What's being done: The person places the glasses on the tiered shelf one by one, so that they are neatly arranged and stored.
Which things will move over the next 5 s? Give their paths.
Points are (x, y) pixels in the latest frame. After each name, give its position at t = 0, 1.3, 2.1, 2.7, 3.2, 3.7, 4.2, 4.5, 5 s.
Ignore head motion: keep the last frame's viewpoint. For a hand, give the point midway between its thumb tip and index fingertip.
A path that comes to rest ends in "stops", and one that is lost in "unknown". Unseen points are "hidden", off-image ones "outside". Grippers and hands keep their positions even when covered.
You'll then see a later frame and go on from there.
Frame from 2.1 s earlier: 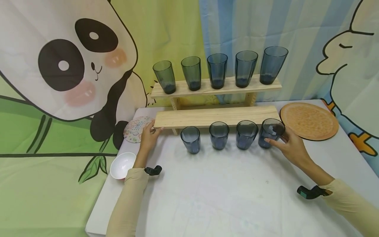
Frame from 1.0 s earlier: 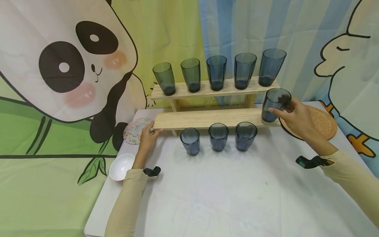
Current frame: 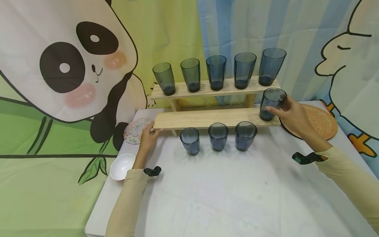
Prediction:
dark blue drinking glass: (245, 136) (245, 136) (247, 121) (240, 104) stops
right hand: (273, 101) (245, 133) (246, 117) (238, 100) (239, 102) (245, 113) (225, 136) (216, 137) (215, 137)

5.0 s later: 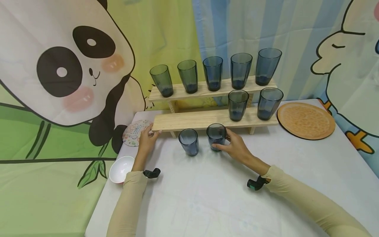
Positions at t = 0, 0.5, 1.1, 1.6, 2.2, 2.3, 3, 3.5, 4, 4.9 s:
dark blue drinking glass: (216, 137) (215, 126) (208, 108) stops
dark blue drinking glass: (189, 142) (189, 142) (189, 142) (189, 142) (189, 142) (189, 142) (189, 142) (189, 142) (189, 142) (179, 114)
right hand: (213, 137) (213, 127) (205, 107) (206, 107) (211, 106) (212, 108) (193, 138) (186, 139) (186, 140) (175, 110)

